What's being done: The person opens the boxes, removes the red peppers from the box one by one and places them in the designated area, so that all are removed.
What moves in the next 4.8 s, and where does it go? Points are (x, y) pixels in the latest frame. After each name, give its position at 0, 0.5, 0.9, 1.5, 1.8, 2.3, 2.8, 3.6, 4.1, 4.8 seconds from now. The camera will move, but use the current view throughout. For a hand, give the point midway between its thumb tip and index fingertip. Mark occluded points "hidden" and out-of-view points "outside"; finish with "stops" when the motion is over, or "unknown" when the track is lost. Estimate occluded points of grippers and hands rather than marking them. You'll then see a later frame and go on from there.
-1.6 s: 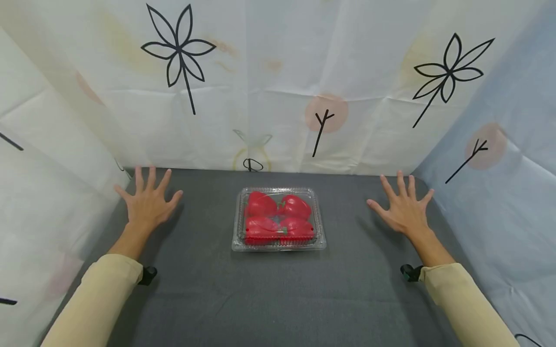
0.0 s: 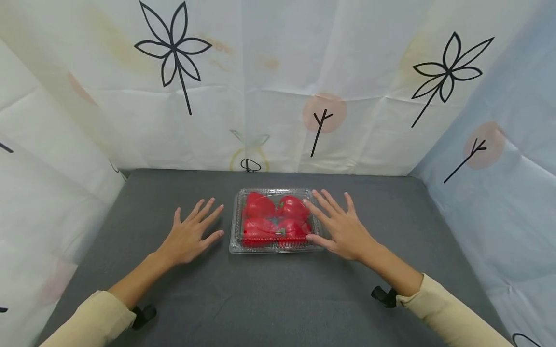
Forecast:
left hand: (219, 221) (224, 231) (229, 238) (230, 238) (230, 241) (233, 242) stops
right hand: (305, 222) (285, 248) (276, 255) (262, 257) (259, 257) (256, 255) (256, 254) stops

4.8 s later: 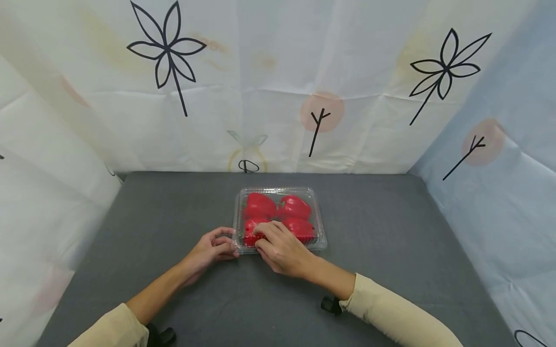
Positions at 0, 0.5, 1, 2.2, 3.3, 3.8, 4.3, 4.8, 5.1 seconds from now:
left hand: (234, 241) (234, 238) (234, 240) (234, 237) (231, 233) (233, 236) (233, 242) (234, 251) (233, 255)
right hand: (255, 252) (257, 251) (285, 230) (308, 226) (314, 232) (314, 225) (318, 205) (322, 184) (321, 177)

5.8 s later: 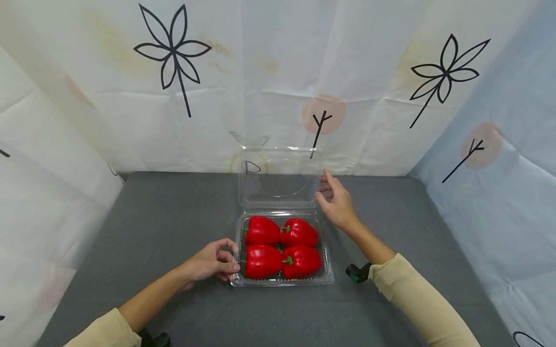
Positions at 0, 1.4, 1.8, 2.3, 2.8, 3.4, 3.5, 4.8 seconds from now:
right hand: (320, 181) (310, 202) (308, 206) (302, 239) (301, 262) (299, 267) stops

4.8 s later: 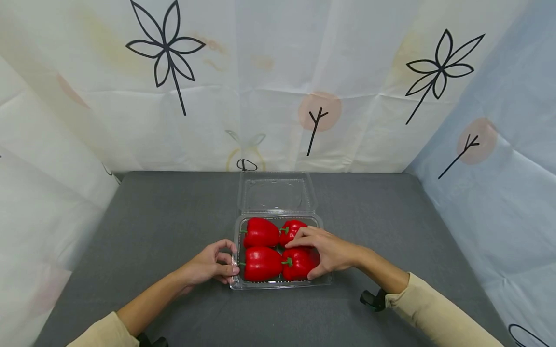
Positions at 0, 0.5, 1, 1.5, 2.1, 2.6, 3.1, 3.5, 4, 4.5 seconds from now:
red bell pepper: (301, 263) (300, 264) (300, 263) (300, 263) (301, 262) (300, 260) (299, 260) (300, 259) (300, 257) (303, 251)
right hand: (295, 264) (294, 264) (295, 266) (297, 265) (299, 264) (300, 262) (300, 260) (301, 259) (303, 253) (306, 247)

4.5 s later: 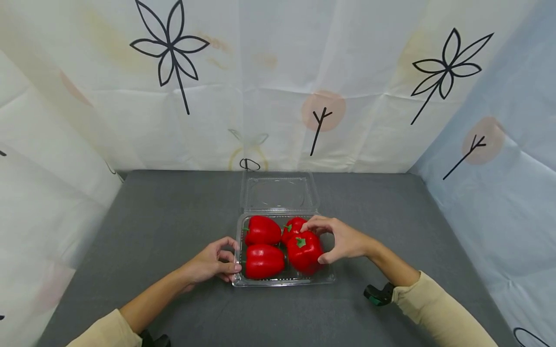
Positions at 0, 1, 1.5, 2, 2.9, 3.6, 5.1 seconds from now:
red bell pepper: (306, 252) (354, 193) (372, 191) (375, 195) stops
red bell pepper: (297, 230) (297, 230) (297, 230) (297, 230) (297, 230) (297, 230) (298, 243)
right hand: (309, 248) (358, 187) (378, 184) (381, 187) (380, 187) (355, 191) (294, 246)

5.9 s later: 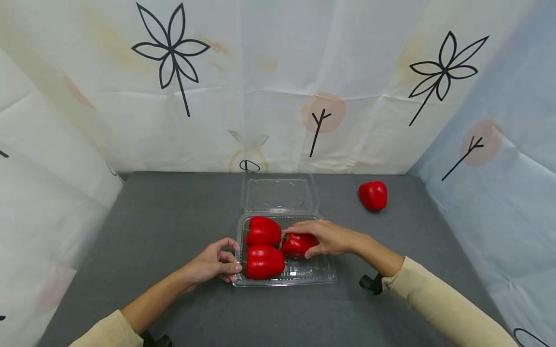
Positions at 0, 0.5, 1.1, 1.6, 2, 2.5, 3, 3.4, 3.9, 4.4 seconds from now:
red bell pepper: (301, 244) (309, 226) (335, 199) (349, 191) (349, 196) (346, 200) stops
right hand: (294, 245) (306, 227) (334, 198) (348, 186) (349, 191) (347, 195) (347, 194) (348, 193) (328, 193) (283, 230)

